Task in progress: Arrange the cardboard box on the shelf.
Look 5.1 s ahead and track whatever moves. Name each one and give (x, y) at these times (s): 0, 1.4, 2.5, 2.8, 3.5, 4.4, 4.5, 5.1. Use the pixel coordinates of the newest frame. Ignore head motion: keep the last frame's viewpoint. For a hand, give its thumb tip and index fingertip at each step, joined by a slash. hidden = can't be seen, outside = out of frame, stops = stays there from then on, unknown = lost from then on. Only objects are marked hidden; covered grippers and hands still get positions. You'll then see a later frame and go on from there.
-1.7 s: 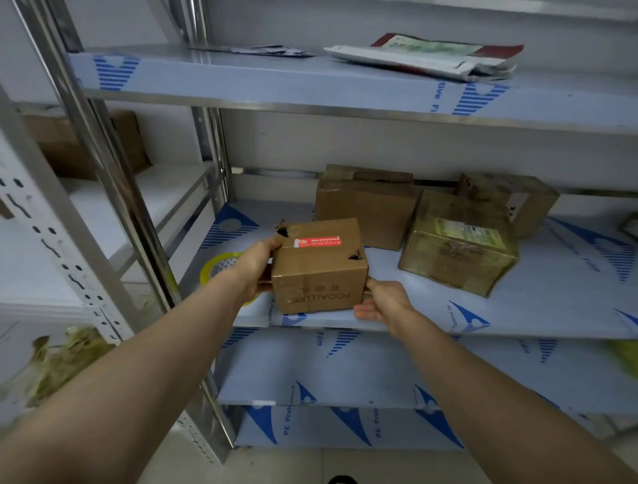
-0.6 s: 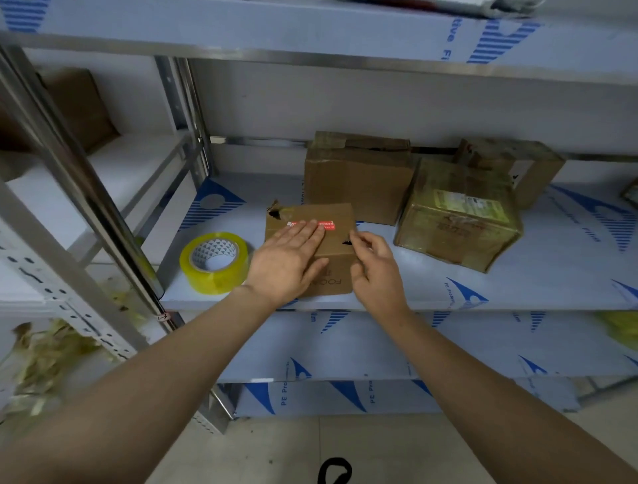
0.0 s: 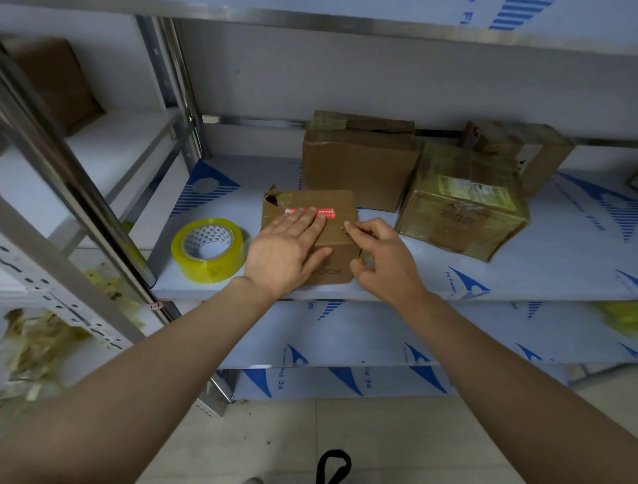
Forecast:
left hand: (327, 247)/(315, 223) (328, 246)/(315, 221) (342, 246)/(341, 236) (341, 251)/(340, 240) (341, 251)/(339, 237) (308, 247)/(256, 190) (308, 248)/(250, 188) (302, 249)/(272, 185)
right hand: (355, 256)/(347, 221) (346, 246)/(345, 233) (342, 245)/(355, 207) (342, 242)/(353, 223) (345, 247)/(353, 238) (285, 202)/(261, 191) (288, 205)/(263, 194) (301, 211)/(275, 198)

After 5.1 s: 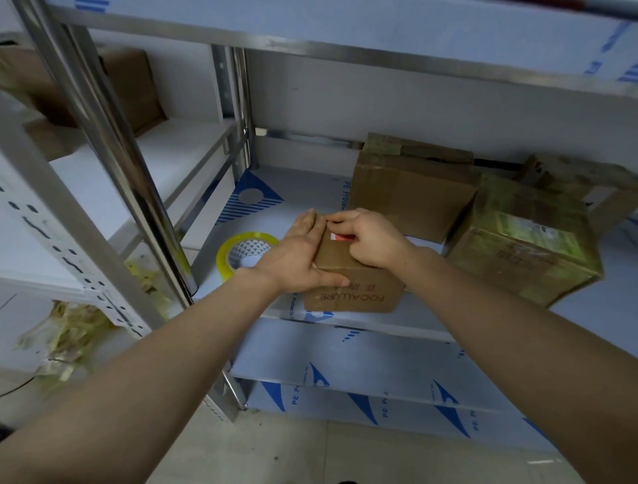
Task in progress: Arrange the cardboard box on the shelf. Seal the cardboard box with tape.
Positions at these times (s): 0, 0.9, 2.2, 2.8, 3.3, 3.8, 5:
yellow tape roll: (246, 257) (246, 257) (246, 257) (246, 257) (246, 257) (246, 253) (380, 408)
left hand: (349, 279)/(323, 208) (351, 280)/(332, 214) (374, 277)/(353, 217) (374, 278)/(352, 218) (274, 236)/(273, 215) (263, 272)/(259, 257) (389, 356)/(376, 356)
right hand: (350, 237)/(325, 221) (350, 223)/(350, 206) (390, 256)/(380, 241) (397, 257)/(380, 249) (429, 273)/(409, 270) (400, 315)/(389, 314) outside/(354, 463)

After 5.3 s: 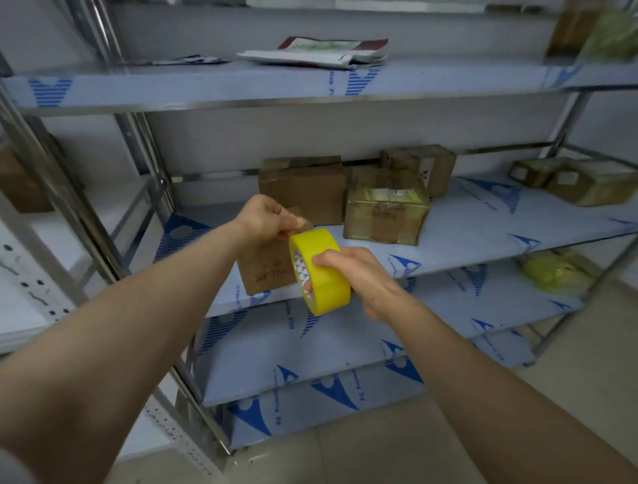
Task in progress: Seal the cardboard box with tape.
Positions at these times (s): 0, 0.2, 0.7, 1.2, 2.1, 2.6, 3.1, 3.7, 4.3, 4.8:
small cardboard box with red sticker: (269, 257) (269, 257) (269, 257) (271, 242) (276, 246) (275, 246) (275, 250) (270, 247) (273, 244) (263, 252)
yellow tape roll: (319, 270) (321, 252) (328, 251) (318, 254) (312, 254) (312, 253) (309, 252) (312, 256) (314, 258) (307, 255)
left hand: (302, 223)/(294, 230) (296, 187)/(290, 193) (298, 191)/(290, 190) (291, 199)/(284, 198) (296, 196)/(294, 204) (324, 208)/(295, 202) (309, 213)/(289, 210) (322, 221)/(300, 200) (324, 216)/(325, 211) (265, 260)/(268, 221)
right hand: (312, 262)/(314, 271) (316, 237)/(318, 245) (315, 211)/(323, 231) (307, 214)/(318, 225) (308, 231)/(316, 256) (310, 232)/(314, 251) (309, 235)/(310, 252) (314, 236)/(309, 249) (313, 239)/(313, 250) (304, 226)/(306, 243)

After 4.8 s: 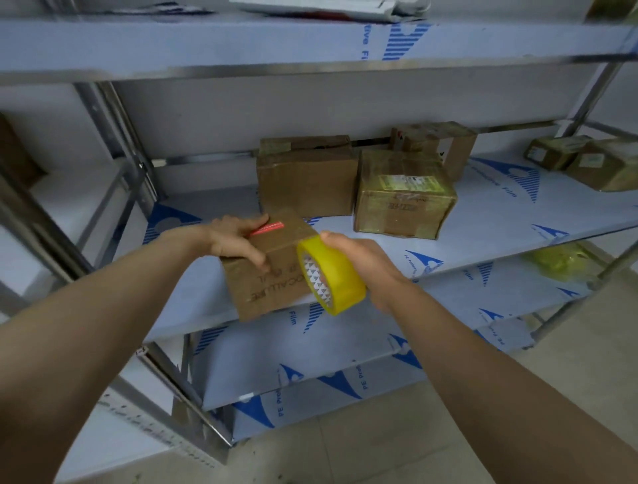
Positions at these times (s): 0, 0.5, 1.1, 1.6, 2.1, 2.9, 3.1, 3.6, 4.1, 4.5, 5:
small cardboard box with red sticker: (269, 262) (243, 253) (245, 255) (243, 255) (244, 256) (246, 259) (238, 258) (245, 263) (243, 264) (236, 259) (237, 266)
yellow tape roll: (330, 273) (265, 199) (260, 190) (281, 266) (284, 281) (288, 278) (288, 277) (286, 279) (286, 280) (290, 281) (280, 218)
left hand: (271, 270)/(270, 218) (250, 250)/(234, 198) (266, 260)/(246, 200) (267, 261)/(244, 200) (281, 217)/(256, 205) (293, 189)/(272, 208) (310, 226)/(287, 207) (280, 212)/(262, 202) (283, 187)/(263, 201) (274, 252)/(263, 205) (245, 248)/(252, 253)
right hand: (320, 231)/(323, 252) (247, 148)/(250, 184) (250, 156)/(259, 177) (274, 232)/(286, 262) (283, 257)/(287, 278) (285, 256)/(293, 282) (286, 253)/(288, 274) (285, 257)/(291, 280) (287, 257)/(290, 280) (287, 252)/(286, 274) (270, 195)/(271, 201)

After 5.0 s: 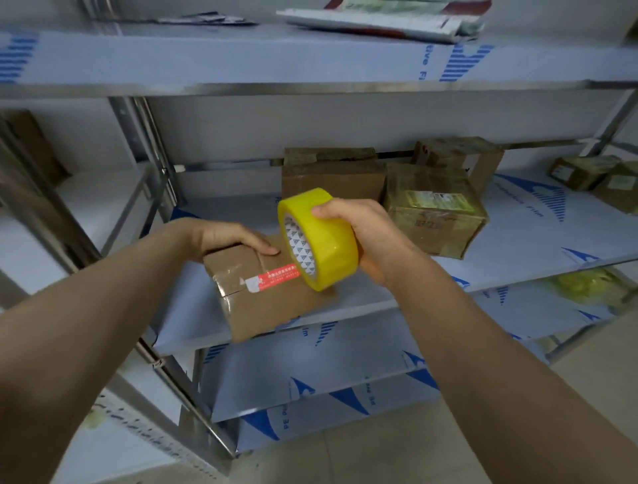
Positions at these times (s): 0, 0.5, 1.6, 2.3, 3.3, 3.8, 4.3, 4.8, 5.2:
small cardboard box with red sticker: (267, 284) (264, 268) (263, 267) (269, 267) (264, 267) (258, 285) (266, 279) stops
yellow tape roll: (318, 239) (291, 205) (309, 322) (309, 310) (314, 312) (309, 243) (293, 216) (324, 304) (318, 313)
left hand: (280, 268)/(280, 269) (296, 283)/(267, 216) (296, 247)/(268, 223) (302, 200)/(288, 219) (292, 284)/(295, 213) (281, 254)/(266, 261) (290, 279)/(260, 212) (288, 279)/(277, 210) (305, 236)/(284, 219)
right hand: (310, 215)/(309, 221) (267, 174)/(286, 200) (302, 295)/(294, 314) (299, 290)/(302, 316) (305, 287)/(303, 309) (299, 219)/(289, 230) (285, 186)/(285, 205) (318, 264)/(326, 299) (307, 278)/(316, 311)

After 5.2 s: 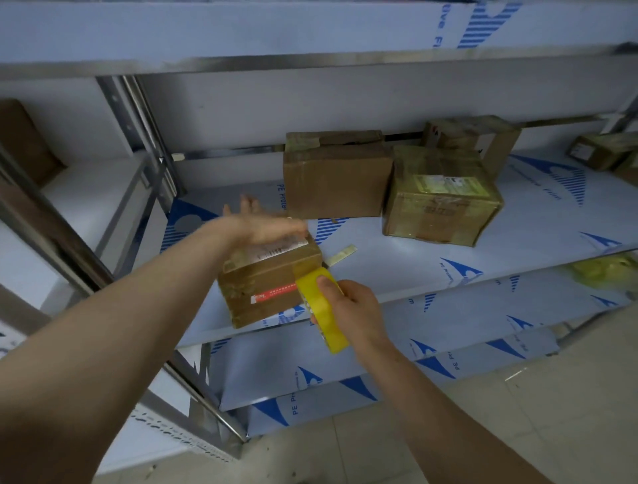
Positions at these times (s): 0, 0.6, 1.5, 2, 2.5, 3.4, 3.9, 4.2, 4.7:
small cardboard box with red sticker: (269, 273) (270, 275) (256, 279) (252, 267) (246, 266) (251, 269) (252, 265) (246, 263) (243, 265)
yellow tape roll: (323, 308) (323, 307) (324, 300) (274, 201) (291, 240) (295, 302) stops
left hand: (309, 226)/(287, 209) (290, 194)/(278, 219) (272, 277)/(285, 236) (274, 275)/(256, 206) (265, 271)/(246, 204) (286, 201)/(259, 203) (295, 188)/(270, 207) (310, 221)/(271, 199) (318, 222)/(286, 198)
right hand: (311, 272)/(322, 306) (316, 273)/(321, 309) (303, 272)/(308, 282) (261, 162)/(271, 182) (273, 190)/(298, 216) (291, 272)/(306, 298) (288, 270)/(306, 294) stops

